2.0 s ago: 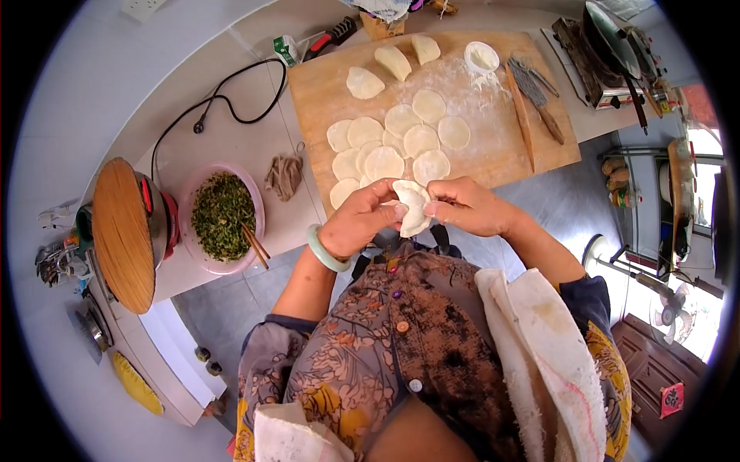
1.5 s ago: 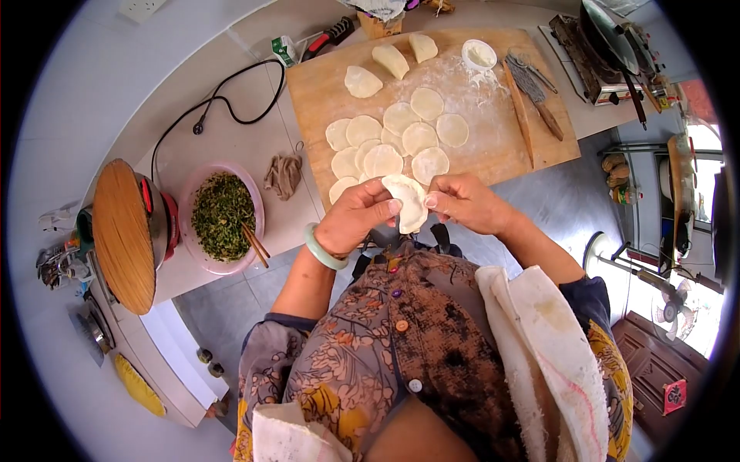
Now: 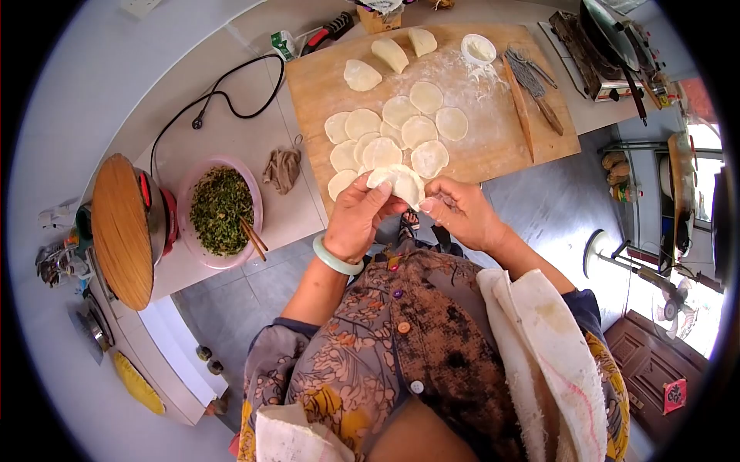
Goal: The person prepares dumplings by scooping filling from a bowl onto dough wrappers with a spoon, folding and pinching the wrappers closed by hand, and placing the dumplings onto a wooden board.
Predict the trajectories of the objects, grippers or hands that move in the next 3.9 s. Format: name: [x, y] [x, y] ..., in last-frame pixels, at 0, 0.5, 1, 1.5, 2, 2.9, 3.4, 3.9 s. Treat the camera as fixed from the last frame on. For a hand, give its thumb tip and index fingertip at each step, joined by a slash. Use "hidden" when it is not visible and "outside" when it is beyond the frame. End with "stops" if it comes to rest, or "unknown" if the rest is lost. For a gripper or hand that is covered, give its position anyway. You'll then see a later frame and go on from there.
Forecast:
pleated crescent dumpling: [400, 184] [401, 186] [398, 186] [400, 189] [401, 190] [398, 191] [393, 193] [388, 195]
left hand: [384, 184]/[396, 175] [389, 192]/[397, 176] [388, 193]/[395, 178] [394, 196]/[399, 182] [396, 197]/[401, 182] [390, 196]/[396, 183] [387, 200]/[392, 185] [377, 199]/[386, 186]
right hand: [424, 205]/[430, 204] [429, 198]/[428, 191] [428, 199]/[428, 191] [429, 195]/[427, 183] [430, 196]/[427, 189] [426, 201]/[424, 189] [419, 205]/[418, 188] [418, 199]/[411, 193]

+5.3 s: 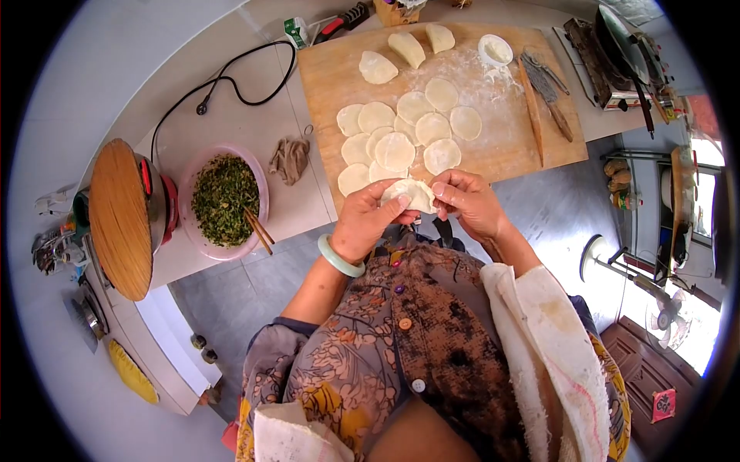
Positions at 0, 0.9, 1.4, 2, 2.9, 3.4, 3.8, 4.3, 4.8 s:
pleated crescent dumpling: [409, 194] [408, 192] [409, 197] [410, 197] [414, 204] [421, 196] [444, 189] [452, 168] [455, 168]
left hand: [406, 198]/[410, 183] [410, 201]/[411, 180] [411, 205]/[413, 186] [410, 202]/[409, 179] [414, 208]/[413, 185] [415, 200]/[418, 183] [438, 196]/[441, 171] [443, 194]/[416, 146] [463, 202]/[448, 151]
right hand: [435, 185]/[430, 192] [437, 180]/[431, 192] [429, 193]/[430, 197] [437, 183]/[433, 193] [431, 196]/[431, 199] [425, 213]/[427, 173] [439, 199]/[438, 180] [450, 178]/[446, 154] [446, 178]/[439, 157]

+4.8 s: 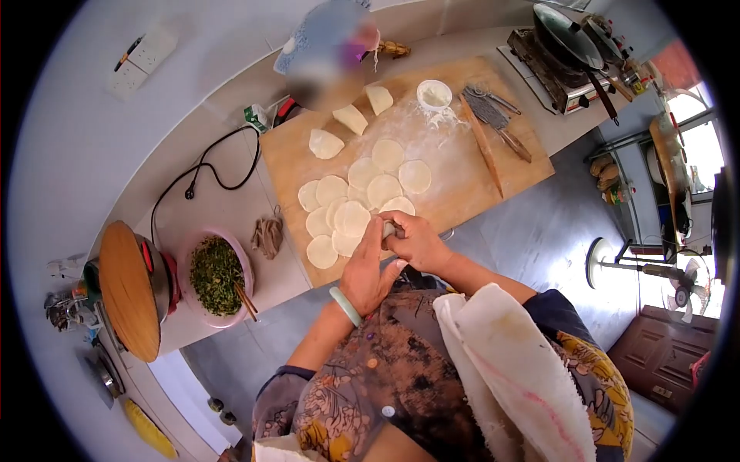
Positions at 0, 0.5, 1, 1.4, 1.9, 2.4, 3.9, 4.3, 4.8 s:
pleated crescent dumpling: [388, 230] [444, 157] [441, 142] [434, 138] hidden hidden [104, 236] stops
left hand: [399, 260]/[376, 217] [332, 281]/[306, 254] [319, 336]/[298, 323] [316, 338]/[293, 325] [280, 343]/[265, 329] [220, 364]/[213, 351] [217, 377]/[216, 371] [200, 349]/[203, 349] [217, 311]/[228, 307]
right hand: [385, 240]/[379, 221] [449, 164]/[445, 149] [448, 142]/[441, 132] [441, 154]/[438, 138] [445, 155]/[445, 140] [347, 135]/[348, 129] [94, 234]/[93, 222] [230, 184]/[236, 169] [434, 177]/[442, 169]

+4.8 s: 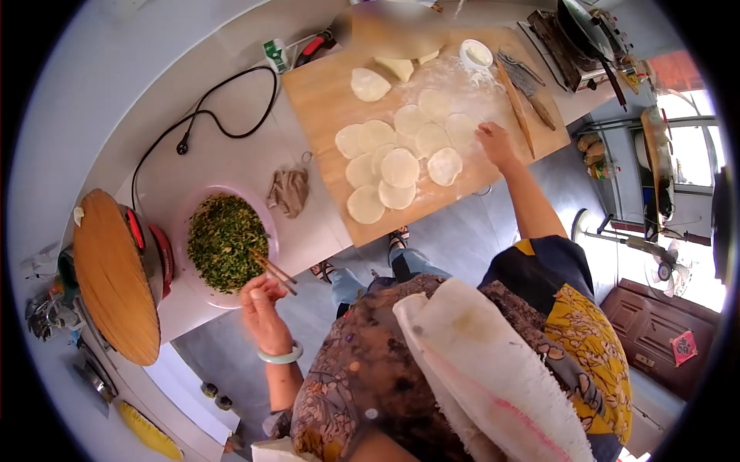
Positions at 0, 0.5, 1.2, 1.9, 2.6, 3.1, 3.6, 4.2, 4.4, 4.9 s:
round dough wrapper: [461, 131] [455, 133] [457, 132] [289, 306] [236, 342] [229, 330] [218, 296] [208, 273] [210, 279] [218, 293]
metal spoon: [267, 234] [267, 234] [267, 234] [267, 234] [240, 231] [257, 218] [246, 225] [230, 279] [235, 272] [256, 230]
left hand: [253, 287]/[265, 279] [363, 243]/[366, 234] [364, 233]/[373, 228] [275, 289]/[292, 257] [228, 338]/[229, 326] [222, 328]/[222, 314] [210, 294]/[211, 279] [189, 274]/[201, 253] [190, 281]/[205, 257] [196, 296]/[211, 272]
right hand: [475, 132]/[480, 125] [457, 129]/[463, 121] [466, 119]/[468, 117] [316, 230]/[308, 223] [238, 238]/[236, 233] [256, 210]/[254, 211] [253, 214]/[250, 216] [252, 296]/[233, 294] [242, 287]/[230, 281] [253, 232]/[253, 229]

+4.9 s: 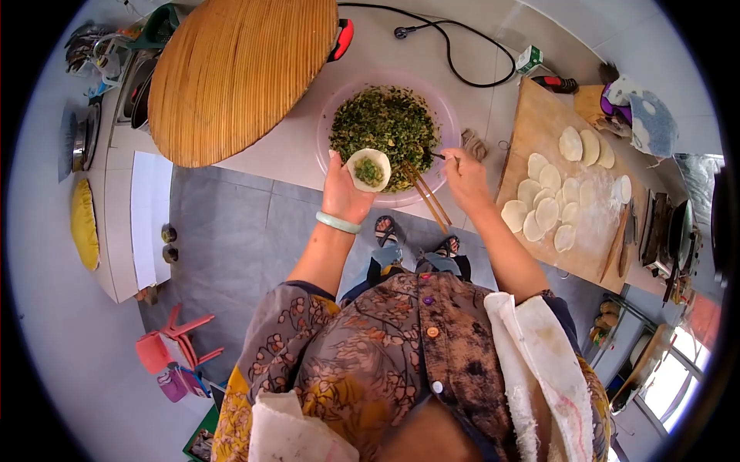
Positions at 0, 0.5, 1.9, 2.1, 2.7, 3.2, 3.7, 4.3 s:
round dough wrapper: [369, 170] [369, 163] [388, 159] [386, 160] [381, 162] [379, 161] [374, 165] [391, 175]
metal spoon: [437, 155] [449, 152] [430, 171] [428, 173] [423, 164] [416, 175] [428, 161] [444, 171]
left hand: [333, 151]/[371, 147] [336, 144]/[372, 141] [346, 133]/[394, 136] [345, 137]/[391, 136] [341, 142]/[386, 139] [337, 143]/[380, 139] [334, 146]/[374, 143] [369, 150]/[397, 151]
right hand: [449, 157]/[445, 154] [485, 158]/[473, 154] [478, 173]/[461, 170] [477, 174]/[461, 171] [470, 167]/[456, 164] [454, 175]/[438, 173] [474, 165]/[458, 162] [465, 175]/[469, 159]

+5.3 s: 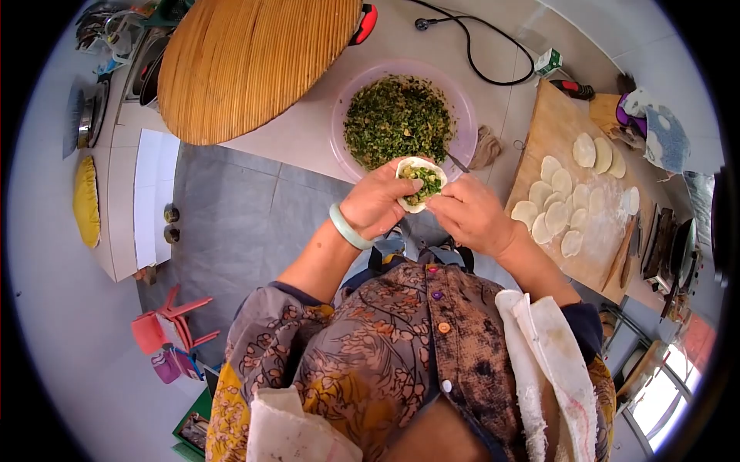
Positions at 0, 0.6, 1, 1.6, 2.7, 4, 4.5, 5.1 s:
left hand: [421, 182]/[435, 163] [430, 204]/[438, 169] [433, 186]/[441, 166] [435, 190]/[445, 173] [427, 195]/[430, 165] [423, 207]/[430, 176] [423, 205]/[430, 174] [425, 198]/[430, 169]
right hand: [440, 212]/[435, 203] [436, 190]/[439, 182] [440, 180]/[444, 170] [443, 182]/[449, 178] [449, 190]/[452, 175] [449, 196]/[451, 189] [449, 194]/[449, 187] [450, 193]/[452, 174]

